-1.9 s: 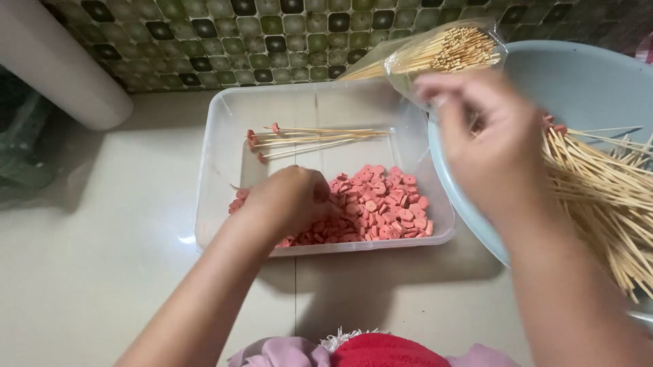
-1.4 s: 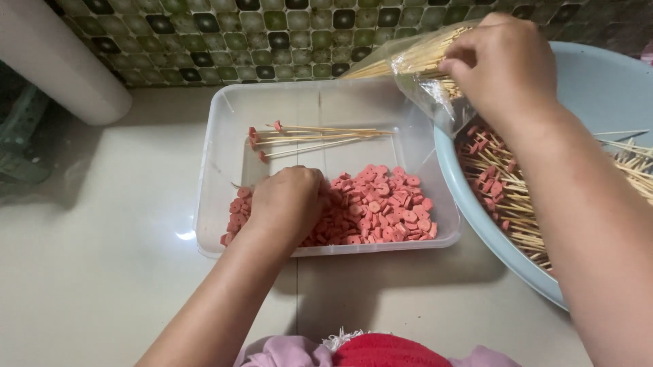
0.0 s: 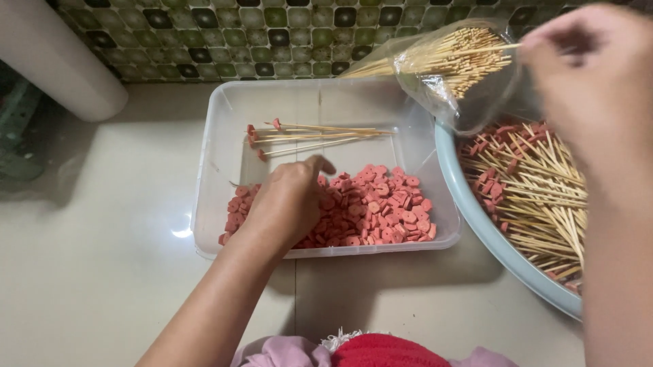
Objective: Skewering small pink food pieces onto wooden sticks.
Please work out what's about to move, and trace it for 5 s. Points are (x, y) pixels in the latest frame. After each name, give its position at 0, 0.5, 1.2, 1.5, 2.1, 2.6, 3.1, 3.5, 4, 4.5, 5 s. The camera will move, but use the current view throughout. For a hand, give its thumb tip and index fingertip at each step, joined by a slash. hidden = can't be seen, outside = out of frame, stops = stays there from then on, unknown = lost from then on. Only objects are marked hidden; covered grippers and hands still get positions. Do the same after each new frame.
wooden skewer: (474, 51) (441, 99) (380, 186) (326, 204) (318, 200) (320, 209) (329, 216) (341, 195) (328, 170) (311, 133) (306, 151)
pink food slice: hidden hidden (270, 156) (277, 156) (248, 148) (248, 146) (261, 158) (272, 159) (265, 150) (258, 147) (253, 145)
left hand: (291, 198)/(326, 172) (326, 182)/(334, 176) (269, 141)/(281, 151) (276, 147)/(281, 160) (246, 150)/(252, 150) (243, 147)/(248, 146) (260, 157)/(261, 151) (270, 165)/(273, 154) (266, 167)/(266, 147) (285, 180)/(262, 148) (294, 191)/(284, 167)

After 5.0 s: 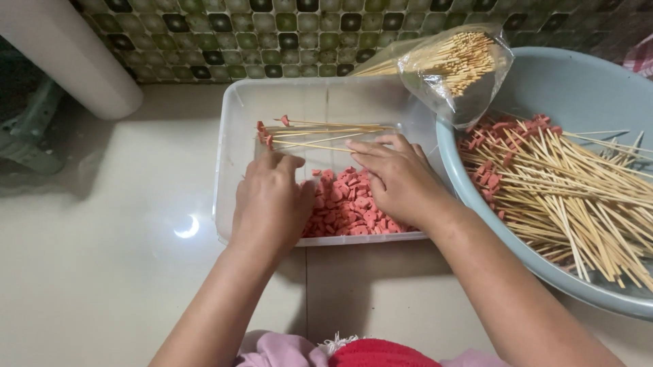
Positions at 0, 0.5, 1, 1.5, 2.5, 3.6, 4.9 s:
wooden skewer: (316, 147) (327, 149) (325, 146) (334, 150) hidden hidden hidden
left hand: (306, 184)/(296, 162) (310, 160)/(312, 150) (291, 139)/(288, 143) (318, 157)/(317, 153) (296, 137)/(302, 143) (341, 188)/(337, 190) (296, 188)/(294, 195)
right hand: (373, 177)/(351, 161) (374, 178)/(352, 161) (375, 177)/(357, 161) (374, 180)/(358, 160) (467, 75)/(445, 66) unknown

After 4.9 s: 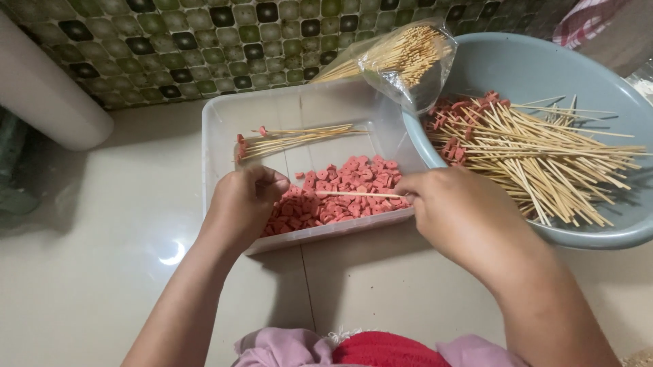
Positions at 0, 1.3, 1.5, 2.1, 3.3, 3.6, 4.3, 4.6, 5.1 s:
wooden skewer: (355, 194) (330, 186) (330, 186) (332, 186) hidden hidden hidden hidden hidden
pink food slice: (283, 185) (276, 168) (275, 168) (278, 168) hidden hidden hidden hidden hidden
bunch of skewers with pink slices: (298, 139) (298, 139) (298, 139) (298, 139) (298, 139) (298, 139) (300, 143) (317, 132) (359, 172)
left hand: (281, 184)/(281, 191) (272, 167)/(279, 171) (271, 167)/(278, 171) (275, 170)/(279, 170) (259, 156)/(264, 160) (283, 158)/(267, 122) (276, 169)/(279, 150) (273, 159)/(298, 156) (321, 181)/(337, 184)
right hand: (422, 200)/(397, 197) (395, 208)/(371, 196) (394, 209)/(372, 197) (398, 208)/(373, 196) (358, 194)/(359, 158) (359, 194)/(356, 167) (360, 198)/(353, 176) (392, 167)/(374, 160) (427, 105)/(380, 117)

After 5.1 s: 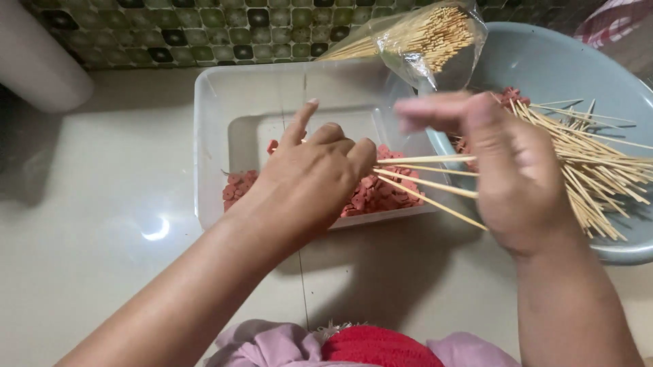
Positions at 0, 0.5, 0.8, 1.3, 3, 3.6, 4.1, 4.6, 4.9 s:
bunch of skewers with pink slices: (383, 168) (392, 133) (617, 71) hidden hidden hidden hidden hidden hidden
wooden skewer: hidden hidden hidden hidden hidden (540, 72) (499, 95) (440, 56) (390, 48)
left hand: (330, 172)/(347, 176) (420, 147)/(436, 129) (358, 149)/(380, 121) (327, 159)/(336, 142) (298, 175)/(310, 171) (315, 167)/(314, 161) (308, 170)/(316, 162) (300, 171)/(312, 159) (306, 171)/(313, 155)
right hand: (485, 99)/(411, 107) (462, 192)/(451, 186) (634, 125)/(630, 125) (587, 133)/(605, 113) outside (501, 170)/(470, 123) (433, 211)/(443, 195) (415, 184)/(426, 172) (406, 134)/(396, 161)

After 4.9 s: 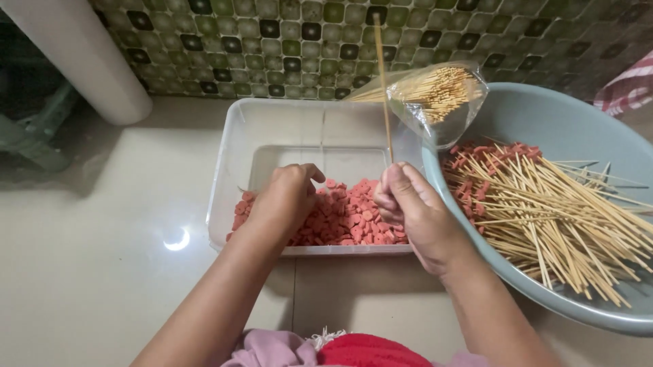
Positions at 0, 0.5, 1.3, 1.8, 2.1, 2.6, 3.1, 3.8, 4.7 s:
wooden skewer: (385, 94) (375, 117) (311, 151) (305, 143) (302, 140) (304, 142) (315, 144) (326, 164) (319, 148)
pink food slice: hidden hidden (276, 129) (269, 114) (264, 107) (265, 110) (285, 118) hidden hidden
left hand: (310, 195)/(319, 182) (313, 198)/(323, 185) (272, 130)/(264, 114) (266, 117)/(254, 104) (260, 113)/(246, 101) (269, 116)/(250, 104) (277, 129)/(283, 107) (300, 158)/(299, 159) (278, 145)/(281, 146)
right hand: (395, 168)/(385, 192) (390, 181)/(376, 170) (370, 192)/(343, 169) (370, 199)/(341, 167) (370, 203)/(341, 165) (378, 206)/(342, 163) (378, 203)/(345, 164) (374, 191)/(361, 168) (354, 198)/(349, 184)

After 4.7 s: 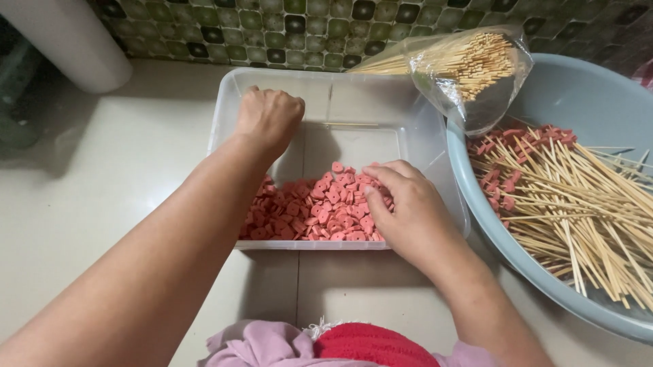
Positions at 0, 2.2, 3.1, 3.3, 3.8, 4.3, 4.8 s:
wooden skewer: hidden hidden (393, 218) (399, 217) (353, 155) stops
left hand: (280, 119)/(283, 121) (297, 181)/(311, 155) (310, 197)/(313, 194) (306, 197)/(312, 196) (296, 196)/(312, 197) (315, 196)/(318, 176) (309, 191)/(312, 185)

